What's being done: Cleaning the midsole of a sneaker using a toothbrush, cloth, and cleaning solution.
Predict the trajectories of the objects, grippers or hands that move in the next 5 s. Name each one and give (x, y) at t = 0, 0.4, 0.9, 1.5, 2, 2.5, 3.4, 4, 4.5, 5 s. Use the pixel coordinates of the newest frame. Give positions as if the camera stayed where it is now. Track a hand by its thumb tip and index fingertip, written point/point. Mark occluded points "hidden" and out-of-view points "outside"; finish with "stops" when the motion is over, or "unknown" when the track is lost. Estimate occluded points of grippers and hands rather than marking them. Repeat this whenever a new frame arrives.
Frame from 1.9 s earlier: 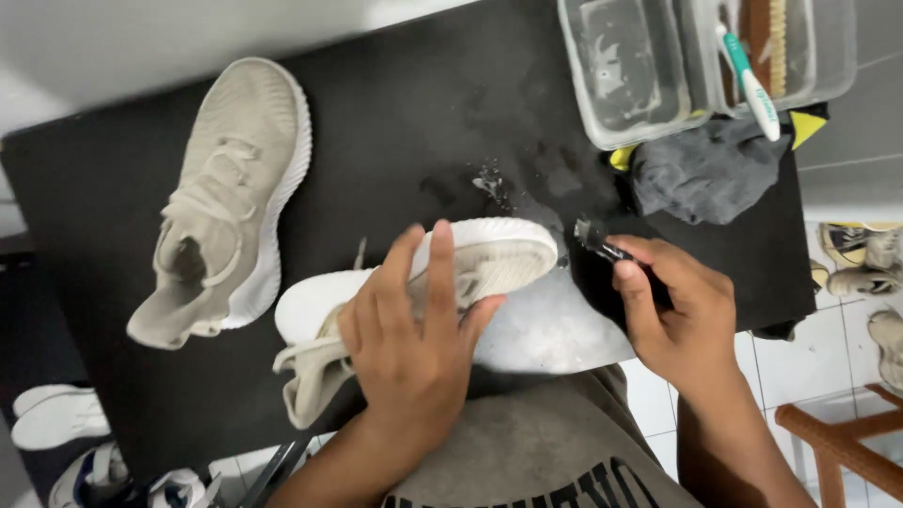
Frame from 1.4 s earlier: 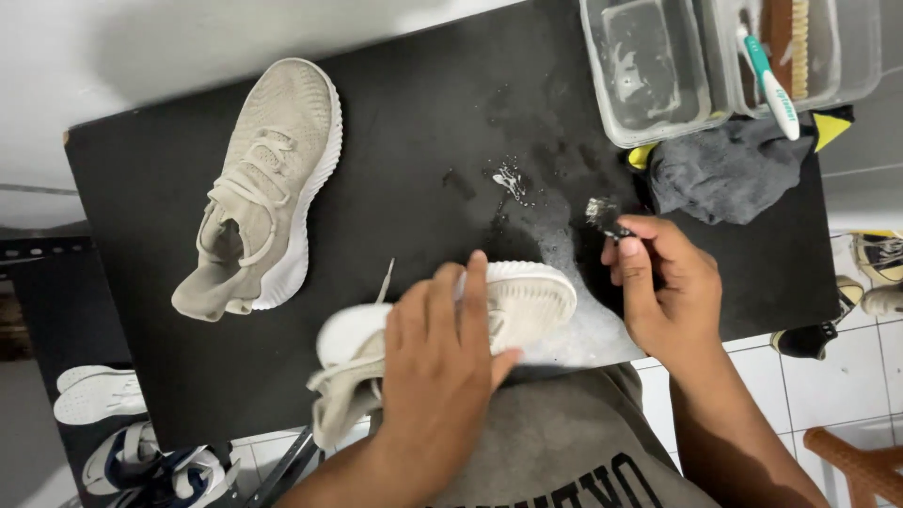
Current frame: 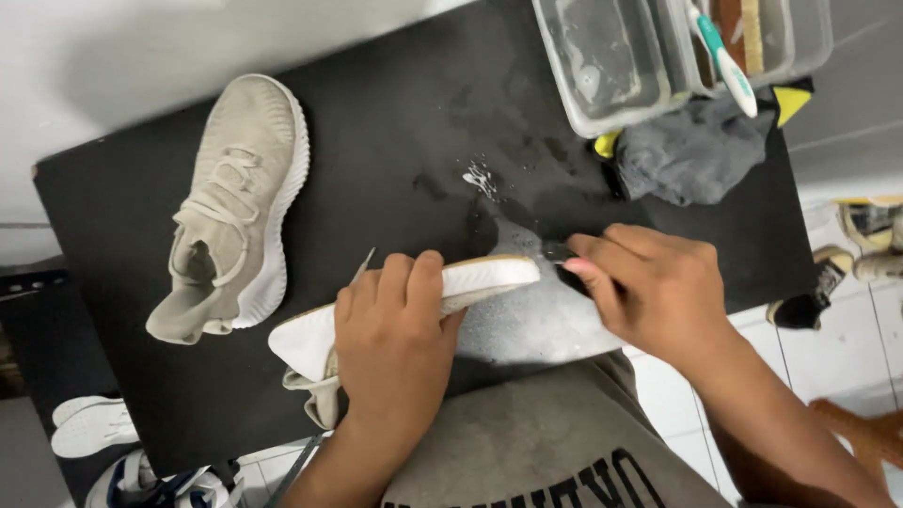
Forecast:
beige knit sneaker with white midsole: (398, 310) (397, 312) (398, 308) (389, 298) (391, 298) (390, 300) (395, 297) (387, 293) stops
black toothbrush: (578, 262) (581, 268) (568, 259) (557, 258) (561, 257) (559, 267) (563, 246) (574, 254) (571, 232) (566, 234)
left hand: (462, 300)/(430, 264) (461, 298)/(429, 266) (453, 273)/(430, 266) (398, 249)/(423, 258) (397, 256)/(426, 255) (412, 253)/(435, 254) (412, 251)/(437, 253) (493, 292)/(418, 248) (469, 268)/(429, 255) (465, 265)/(427, 255)
right hand: (573, 258)/(573, 254) (580, 268)/(581, 264) (558, 258)/(563, 252) (550, 259)/(556, 258) (556, 263)/(561, 254) (558, 273)/(559, 270) (556, 248)/(569, 243) (566, 262)/(575, 250) (566, 231)/(575, 228) (558, 230)/(576, 225)

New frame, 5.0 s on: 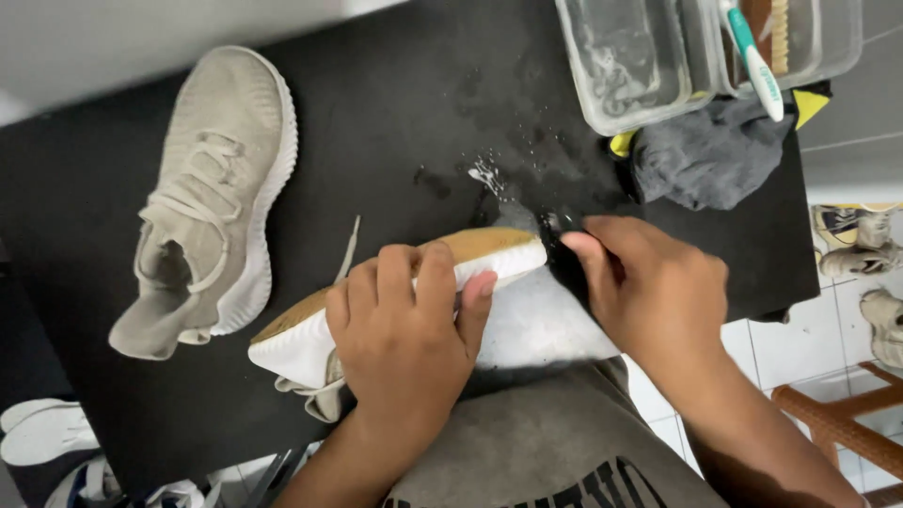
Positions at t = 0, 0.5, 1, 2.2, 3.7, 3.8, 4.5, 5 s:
beige knit sneaker with white midsole: (395, 308) (393, 304) (392, 308) (390, 300) (397, 277) (390, 264) (415, 344) (418, 314)
black toothbrush: (581, 240) (570, 245) (573, 268) (556, 269) (646, 222) (662, 220) (632, 227) (594, 241)
left hand: (484, 279)/(435, 263) (482, 273)/(434, 255) (495, 283)/(441, 267) (473, 272)/(430, 253) (499, 227)/(418, 218) (503, 221)/(423, 194) (513, 374)/(475, 252) (531, 330)/(521, 234)
right hand: (574, 236)/(590, 230) (560, 251)/(569, 241) (559, 276)/(571, 262) (540, 283)/(550, 263) (645, 230)/(637, 243) (660, 229)/(649, 248) (620, 231)/(626, 224) (584, 241)/(581, 238)

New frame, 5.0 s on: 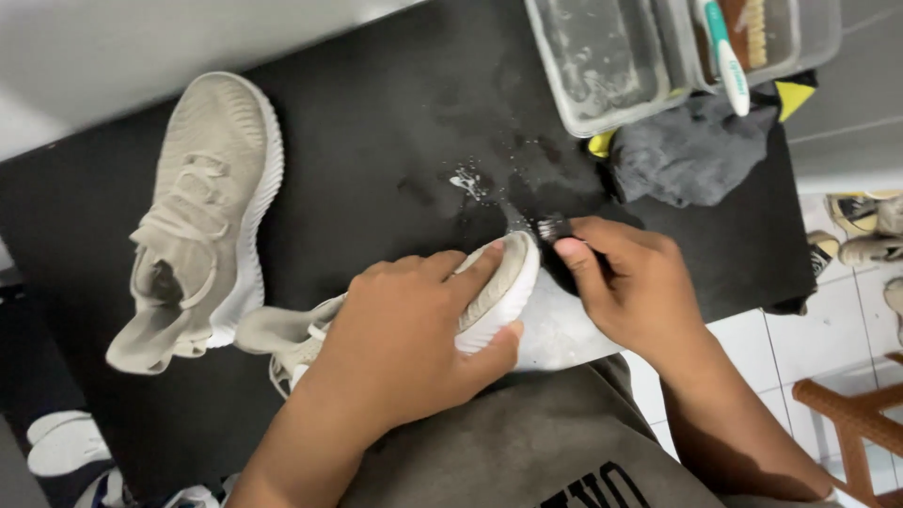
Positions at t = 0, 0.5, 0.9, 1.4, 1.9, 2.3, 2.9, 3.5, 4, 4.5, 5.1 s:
black toothbrush: (576, 243) (571, 276) (565, 250) (562, 254) (568, 274) (568, 268) (573, 258) (575, 284) (567, 268) (576, 279) (572, 268)
left hand: (512, 333)/(501, 239) (515, 337)/(504, 247) (519, 338)/(506, 247) (518, 340)/(500, 249) stops
right hand: (565, 243)/(564, 241) (551, 287)/(561, 275) (551, 251)/(578, 264) (551, 256)/(563, 260) (563, 281)/(568, 292) (560, 271)/(575, 288) (560, 260)/(594, 292) (562, 290)/(577, 303) (558, 273)/(555, 296) (565, 284)/(570, 290) (565, 275)/(579, 292)

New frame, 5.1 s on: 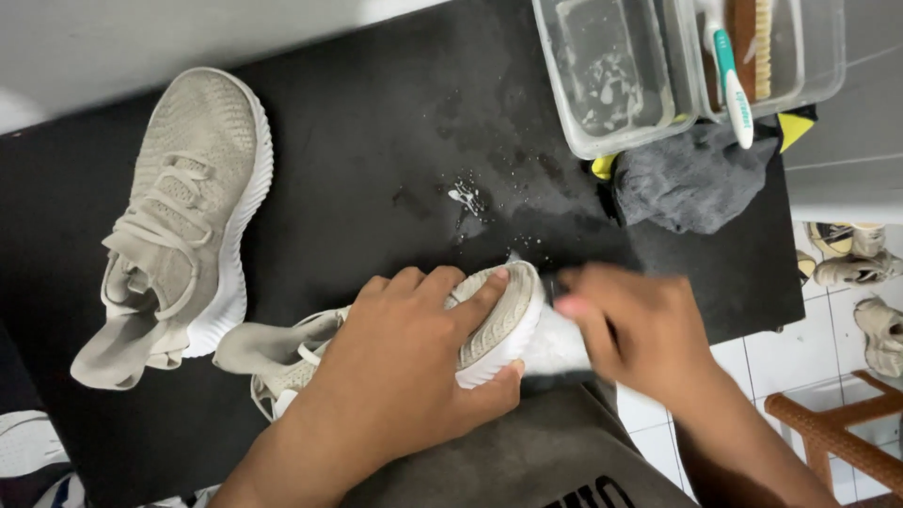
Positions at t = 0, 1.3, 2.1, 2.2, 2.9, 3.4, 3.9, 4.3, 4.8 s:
beige knit sneaker with white midsole: (388, 341) (389, 338) (388, 338) (388, 337) (389, 338) (396, 310) (393, 311) (381, 329) (392, 345)
black toothbrush: (573, 292) (569, 276) (569, 282) (570, 281) (568, 297) (617, 254) (608, 252) (605, 251) (599, 247)
left hand: (518, 372)/(504, 274) (516, 368)/(502, 267) (512, 371)/(503, 271) (514, 369)/(503, 269) (515, 370)/(507, 272) (509, 359)/(486, 233) (448, 311)/(410, 234) (433, 321)/(393, 285) (417, 340)/(406, 340)
right hand: (566, 301)/(577, 316) (564, 273)/(577, 292) (563, 287)/(583, 311) (564, 292)/(579, 311) (560, 304)/(583, 325) (607, 261)/(592, 277) (597, 255)/(587, 266) stops

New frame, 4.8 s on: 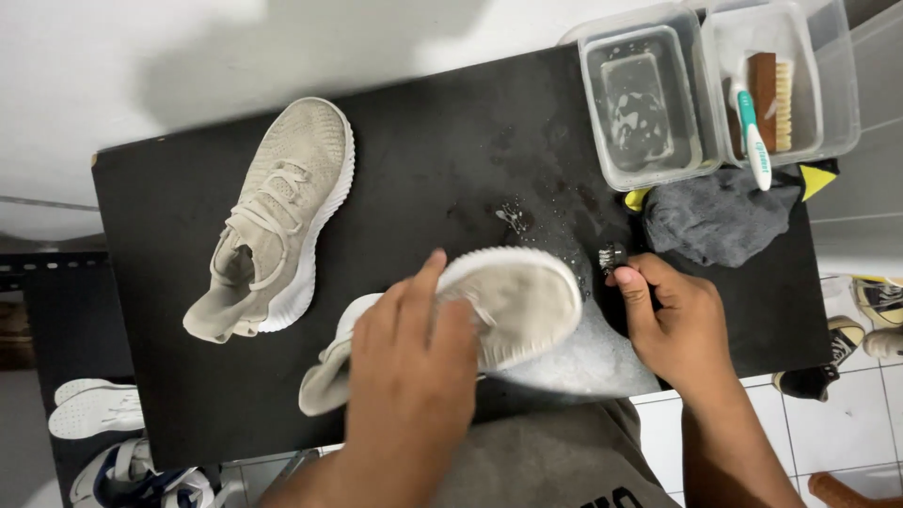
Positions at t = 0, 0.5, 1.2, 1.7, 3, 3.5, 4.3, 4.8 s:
beige knit sneaker with white midsole: (444, 325) (447, 336) (416, 311) (422, 321) (452, 304) stops
black toothbrush: (628, 268) (627, 269) (628, 268) (588, 295) (602, 280) (628, 271) (611, 286) (610, 275)
left hand: (466, 322)/(456, 322) (473, 365)/(468, 277) (427, 308)/(406, 272) (443, 313)/(430, 277) (508, 313)/(467, 271) (509, 310)/(468, 277) stops
right hand: (622, 273)/(613, 284) (621, 268)/(610, 282) (617, 269)/(607, 271) (571, 301)/(564, 290) (600, 291)/(603, 292) (617, 275)/(644, 304) (597, 291)/(608, 277) (597, 276)/(613, 273)

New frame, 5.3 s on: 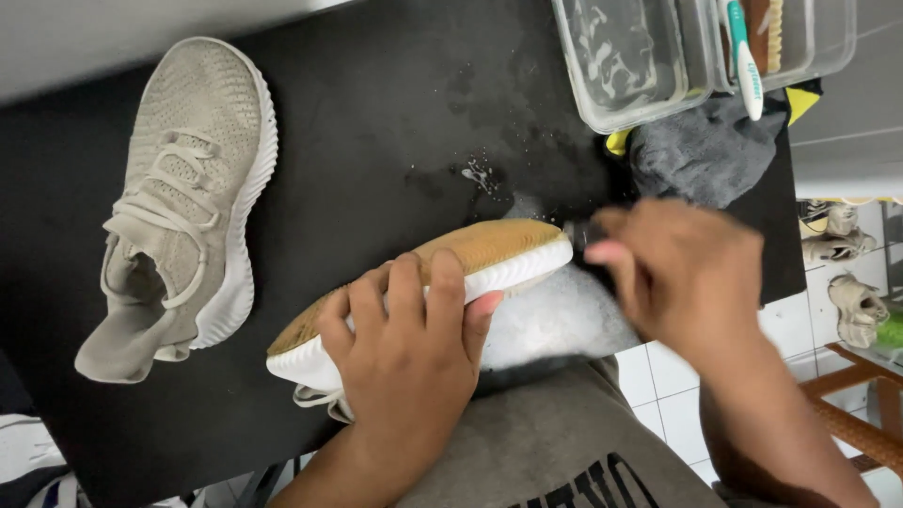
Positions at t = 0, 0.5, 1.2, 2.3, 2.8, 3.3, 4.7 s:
black toothbrush: (595, 237) (590, 250) (592, 262) (589, 271) (879, 39) (826, 43) (826, 43)
gray cloth with yellow corners: (703, 152) (703, 152) (703, 152) (703, 152) (703, 152) (703, 152) (641, 225)
left hand: (493, 301)/(438, 263) (491, 298)/(438, 263) (493, 300)/(438, 263) (492, 303)/(438, 266) (489, 295)/(433, 258) (480, 274)/(427, 241) (481, 274)/(429, 238)
right hand: (592, 251)/(596, 239) (584, 267)/(585, 266) (577, 277)/(582, 263) (578, 285)/(584, 271) (855, 76)/(871, 13) outside (614, 222)/(605, 191)

